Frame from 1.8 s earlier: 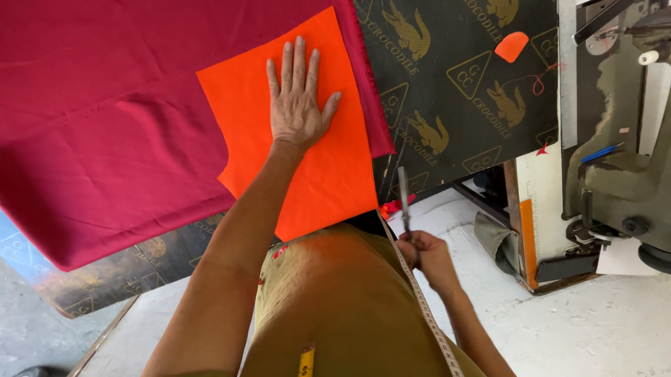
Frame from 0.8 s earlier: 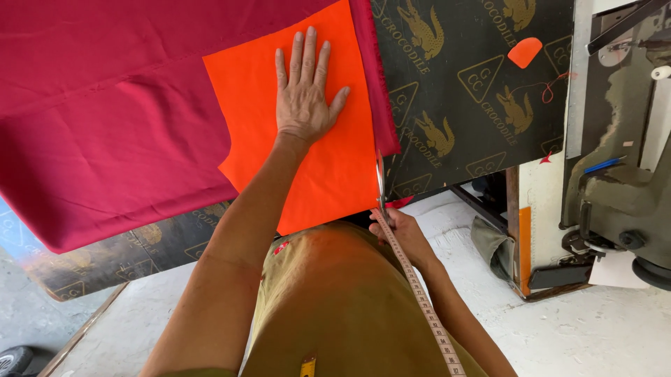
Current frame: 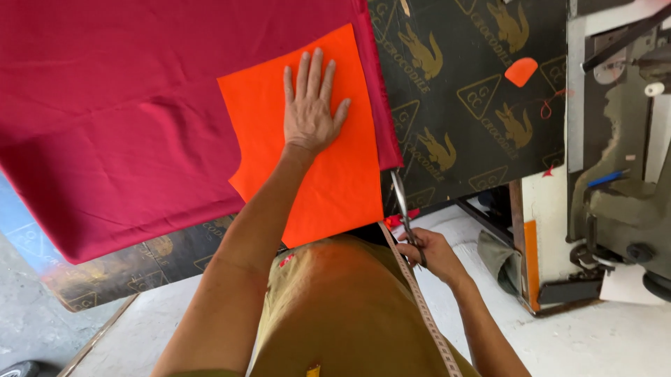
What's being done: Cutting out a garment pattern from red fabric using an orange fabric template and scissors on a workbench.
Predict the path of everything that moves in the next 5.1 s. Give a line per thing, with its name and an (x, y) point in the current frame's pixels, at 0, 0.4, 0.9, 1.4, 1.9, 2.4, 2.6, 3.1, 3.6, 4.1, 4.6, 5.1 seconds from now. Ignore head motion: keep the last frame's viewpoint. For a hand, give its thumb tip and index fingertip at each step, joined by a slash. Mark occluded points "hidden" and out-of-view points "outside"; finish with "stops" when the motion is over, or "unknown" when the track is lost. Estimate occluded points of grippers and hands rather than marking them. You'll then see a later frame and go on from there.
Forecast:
metal tailor's scissors: (405, 218) (390, 206) (440, 185) (439, 156) (446, 163) (446, 163) (446, 163) (446, 163) (448, 167) (430, 202) (390, 225) (386, 207)
left hand: (350, 100)/(332, 61) (351, 97)/(333, 58) (327, 80)/(325, 59) (316, 53)/(303, 39) (306, 54)/(293, 47) (225, 76)/(214, 70) (226, 73)/(214, 68) (303, 97)/(282, 59) (321, 105)/(317, 74) (337, 92)/(321, 62) (346, 96)/(332, 54) (347, 96)/(334, 53)
right hand: (396, 245)/(400, 247) (376, 230)/(382, 229) (420, 212)/(436, 214) (414, 165)/(428, 142) (332, 33)/(326, 18) (330, 27)/(337, 19) (328, 23)/(335, 15) (305, 117)/(301, 79) (448, 197)/(457, 177) (412, 227)/(417, 239) (382, 255)/(401, 264) (371, 235)/(389, 243)

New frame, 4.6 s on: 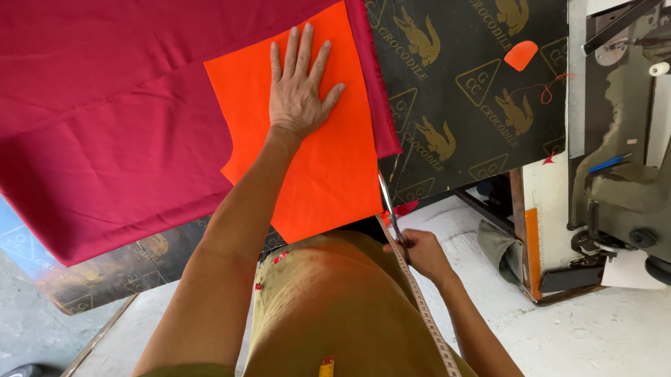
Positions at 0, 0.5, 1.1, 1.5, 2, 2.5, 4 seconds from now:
metal tailor's scissors: (392, 216) (387, 198) (385, 191) (385, 183) (383, 169) (379, 154) (370, 117)
right hand: (385, 247)/(404, 255) (373, 226)/(392, 234) (369, 219)/(392, 230) (370, 210)/(393, 226) (366, 195)/(393, 209) (360, 178)/(392, 191) (351, 143)/(378, 159)

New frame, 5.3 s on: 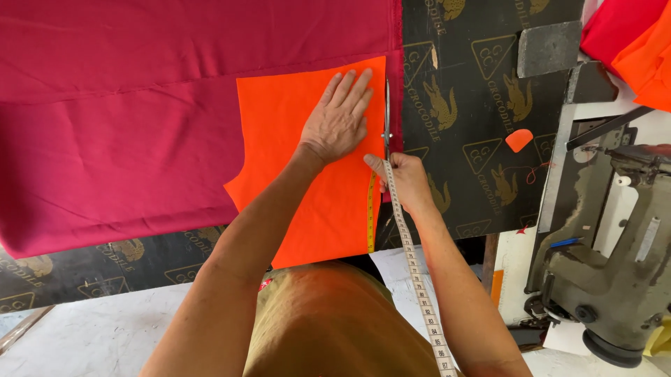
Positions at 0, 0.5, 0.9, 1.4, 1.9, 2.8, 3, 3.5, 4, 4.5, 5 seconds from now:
metal tailor's scissors: (387, 136) (386, 121) (385, 117) (407, 147) (486, 81) (436, 41) (439, 40) (414, 43) (394, 50) (394, 50) (380, 57)
left hand: (364, 119)/(373, 88) (362, 120)/(378, 85) (362, 120)/(377, 84) (361, 116)/(375, 84) (362, 113)/(317, 81) (355, 93)/(283, 88) (355, 93)/(283, 88) (354, 95)/(282, 89) stops
right hand: (367, 159)/(390, 178) (363, 143)/(381, 165) (362, 138)/(381, 161) (394, 175)/(420, 188) (493, 116)/(536, 106) (467, 68)/(486, 36) (466, 65)/(492, 30) (445, 70)/(463, 38) (430, 77)/(445, 47) (424, 78)/(445, 43) (406, 84)/(427, 57)

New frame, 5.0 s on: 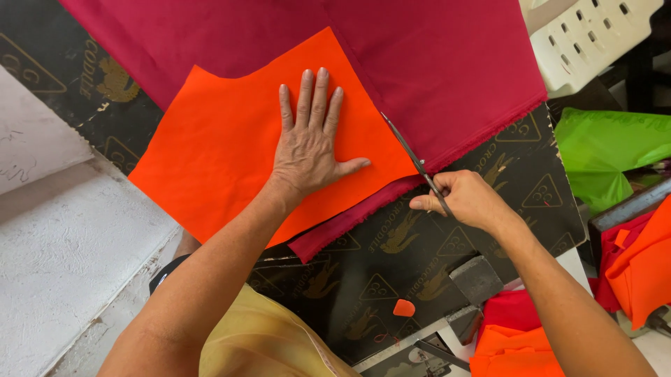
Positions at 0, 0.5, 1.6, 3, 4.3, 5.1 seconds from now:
metal tailor's scissors: (419, 165) (407, 151) (381, 114) (364, 84) (377, 11) (352, 14)
left hand: (374, 162)/(341, 85) (371, 162)/(340, 87) (370, 161)/(339, 88) (366, 160)/(338, 85) (355, 148)/(335, 87) (356, 146)/(336, 85)
right hand: (409, 203)/(441, 208) (395, 190)/(425, 195) (366, 155)/(399, 164) (352, 127)/(384, 139) (412, 42)/outside (384, 41)/(412, 0)

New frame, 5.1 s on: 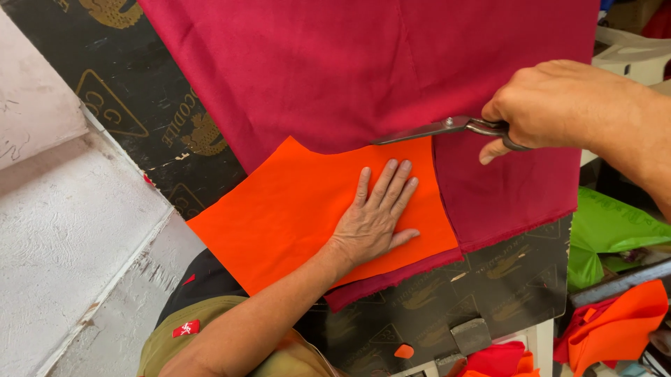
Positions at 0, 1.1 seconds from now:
metal tailor's scissors: (453, 125) (398, 345)
left hand: (420, 234)/(417, 179) (342, 170)/(338, 147)
right hand: (482, 166)/(513, 133) (369, 353)/(365, 368)

